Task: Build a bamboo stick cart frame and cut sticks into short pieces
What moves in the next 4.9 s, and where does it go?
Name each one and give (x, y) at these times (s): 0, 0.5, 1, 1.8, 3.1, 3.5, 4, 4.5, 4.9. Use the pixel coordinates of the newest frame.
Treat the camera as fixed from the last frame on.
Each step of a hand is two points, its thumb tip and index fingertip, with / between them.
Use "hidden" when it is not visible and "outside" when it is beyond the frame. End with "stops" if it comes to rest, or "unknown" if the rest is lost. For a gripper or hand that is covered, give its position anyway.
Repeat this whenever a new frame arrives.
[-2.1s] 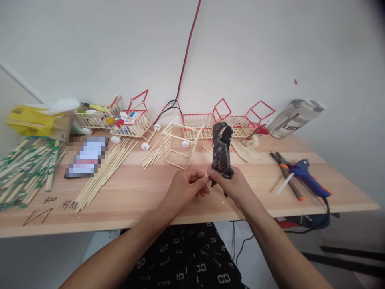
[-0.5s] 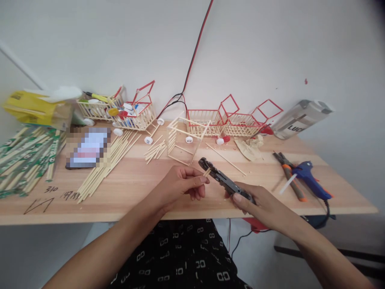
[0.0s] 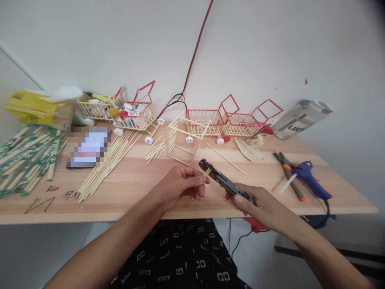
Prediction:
black cutting pliers: (224, 181) (223, 183) (217, 185) (202, 187) (202, 187) (205, 186) (205, 182) (203, 183) (202, 185)
short bamboo stick: (206, 173) (205, 175) (199, 178) (181, 184) (181, 186) (185, 184) stops
short bamboo stick: (208, 174) (206, 176) (200, 179) (182, 185) (183, 187) (187, 185) (185, 182) stops
left hand: (210, 178)/(209, 184) (210, 181)/(209, 186) (204, 184)/(202, 190) (186, 187)/(185, 194) (187, 189)/(186, 194) (192, 189)/(191, 195) (187, 186)/(188, 191) (183, 183)/(191, 190) (182, 182)/(188, 191)
right hand: (230, 197)/(229, 202) (229, 198)/(235, 206) (221, 199)/(224, 205) (203, 201)/(213, 206) (205, 201)/(217, 198) (207, 201)/(221, 205) (210, 195)/(218, 205) (211, 197)/(216, 207) (211, 198)/(215, 208)

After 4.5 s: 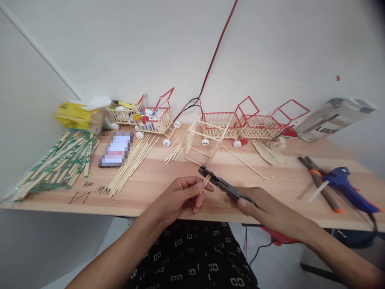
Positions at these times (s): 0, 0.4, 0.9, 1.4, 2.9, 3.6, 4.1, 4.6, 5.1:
black cutting pliers: (224, 185) (223, 187) (223, 186) (242, 166) (231, 165) (234, 164) (236, 165) (237, 172) (234, 182)
short bamboo stick: (204, 183) (204, 183) (208, 183) (217, 184) (220, 190) (220, 187) (206, 185) (195, 182) (191, 182)
short bamboo stick: (205, 185) (205, 184) (209, 184) (218, 186) (223, 192) (222, 190) (222, 186) (214, 177) (209, 178)
left hand: (205, 184)/(213, 191) (204, 183)/(209, 192) (208, 183)/(212, 191) (218, 186)/(217, 195) (228, 184)/(226, 196) (226, 194)/(222, 199) (228, 184)/(223, 186) (218, 181)/(216, 176) (214, 178)/(214, 172)
right hand: (234, 199)/(237, 210) (233, 200)/(237, 211) (231, 201)/(239, 211) (228, 184)/(228, 185) (222, 185)/(226, 187) (226, 183)/(226, 182) (226, 182)/(226, 182) (235, 190)/(232, 182) (235, 199)/(241, 179)

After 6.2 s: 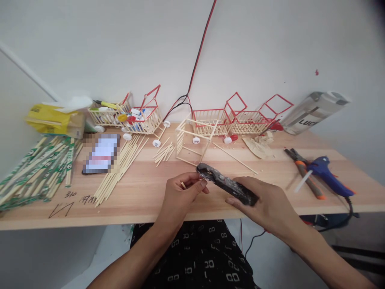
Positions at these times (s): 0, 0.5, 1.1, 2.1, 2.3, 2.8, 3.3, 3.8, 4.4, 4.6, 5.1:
black cutting pliers: (226, 183) (223, 184) (219, 183) (217, 185) (216, 185) (256, 159) (247, 158) (267, 121) (277, 126) (296, 122) (319, 128)
short bamboo stick: (183, 185) (182, 186) (177, 186) (173, 186) (174, 185) hidden hidden hidden (178, 174) stops
short bamboo stick: (201, 179) (202, 178) (197, 179) (195, 177) (196, 178) (183, 177) hidden hidden (177, 177) (176, 177) (175, 179)
left hand: (208, 180)/(207, 179) (206, 180)/(205, 178) (202, 179)/(202, 183) (196, 178)/(199, 186) (196, 177)/(201, 183) (185, 177)/(187, 180) (183, 171)/(182, 177) (171, 178)/(176, 173) (178, 176)/(178, 177) (177, 179)/(178, 176) (179, 174)/(185, 174)
right hand: (228, 198)/(228, 183) (225, 199)/(227, 192) (221, 196)/(226, 185) (220, 198)/(221, 202) (220, 198)/(223, 202) (270, 168)/(240, 180) (261, 169)/(227, 171) (282, 127)/(242, 133) (292, 131)/(251, 135) (317, 131)/(264, 132) (350, 136)/(286, 131)

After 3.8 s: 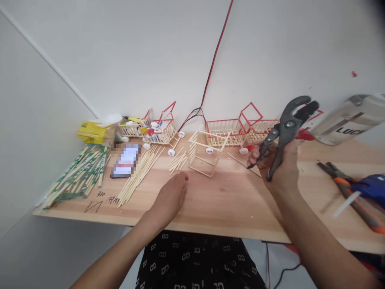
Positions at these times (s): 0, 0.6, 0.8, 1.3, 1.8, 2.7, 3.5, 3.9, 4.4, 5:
black cutting pliers: (284, 132) (298, 138) (323, 134) (355, 140) outside (364, 142) (330, 138) (331, 138) (321, 140) (315, 141)
short bamboo stick: hidden (190, 186) (189, 186) (187, 187) (185, 189) (185, 189) hidden hidden (181, 192) (177, 187)
long bamboo stick: (243, 164) (243, 164) (243, 164) (243, 164) (243, 164) (254, 179) (212, 194) (210, 190) (176, 171) (163, 171)
left hand: (184, 187)/(189, 182) (190, 185)/(190, 186) (189, 188)/(191, 184) (191, 183)/(197, 184) (265, 179)/(266, 179) (232, 194)/(240, 189) (189, 187)/(191, 191) (187, 189)/(191, 193) (185, 186)/(187, 185) (178, 188)/(181, 188)
right hand: (302, 139)/(256, 144) (317, 144)/(268, 146) (351, 144)/(283, 143) outside/(311, 143) outside/(335, 143) outside/(314, 143) (359, 147)/(288, 143) (359, 148)/(287, 144) (343, 147)/(283, 145) (339, 147)/(281, 146)

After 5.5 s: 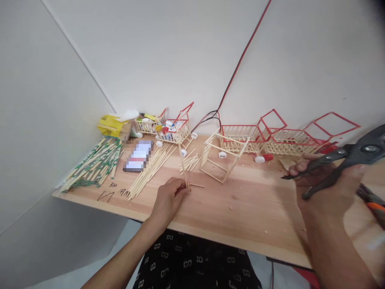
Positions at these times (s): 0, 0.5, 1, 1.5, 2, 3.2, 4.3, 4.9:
black cutting pliers: (349, 157) (351, 158) (353, 157) (281, 179) (284, 177) (291, 183) (322, 185) (323, 183)
short bamboo stick: (188, 189) (186, 187) (188, 187) (240, 201) (266, 202) (264, 201) (283, 203) (283, 199)
long bamboo stick: (183, 167) (179, 171) (181, 167) (242, 170) (288, 171) (289, 175) (306, 177) (302, 172)
left hand: (187, 188)/(189, 192) (186, 188)/(187, 191) (188, 189)/(189, 192) (240, 204)/(244, 211) (269, 206)/(272, 209) (267, 204)/(263, 192) (287, 211)/(279, 205) (284, 213)/(289, 215)
right hand: (382, 166)/(307, 158) outside/(308, 159) outside/(311, 159) (259, 198)/(259, 198) (267, 191)/(272, 197) (266, 194)/(271, 198) (286, 192)/(284, 194) (283, 192)/(281, 193)

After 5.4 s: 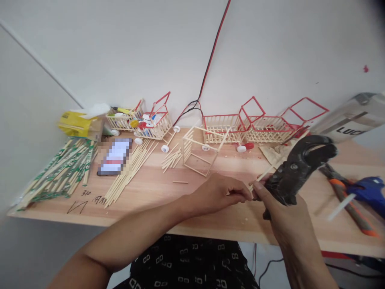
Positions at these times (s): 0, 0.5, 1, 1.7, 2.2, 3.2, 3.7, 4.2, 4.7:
black cutting pliers: (295, 172) (319, 167) (300, 166) (283, 167) (279, 179) (274, 206) stops
short bamboo stick: (255, 185) (263, 184) (253, 185) (245, 183) (240, 182) (248, 192) stops
long bamboo stick: (275, 166) (281, 169) (273, 168) (265, 166) (259, 159) (272, 171) (273, 171) stops
left hand: (249, 199)/(252, 203) (239, 198)/(241, 195) (246, 193)/(246, 189) (251, 186)/(249, 188) (249, 184)/(246, 191) (256, 195)/(254, 203) stops
right hand: (253, 182)/(258, 185) (270, 174)/(277, 174) (259, 174)/(263, 174) (250, 177)/(252, 179) (272, 195)/(260, 193) (282, 224)/(278, 236) (283, 222)/(274, 234) (280, 223)/(277, 235) (276, 225)/(281, 239)

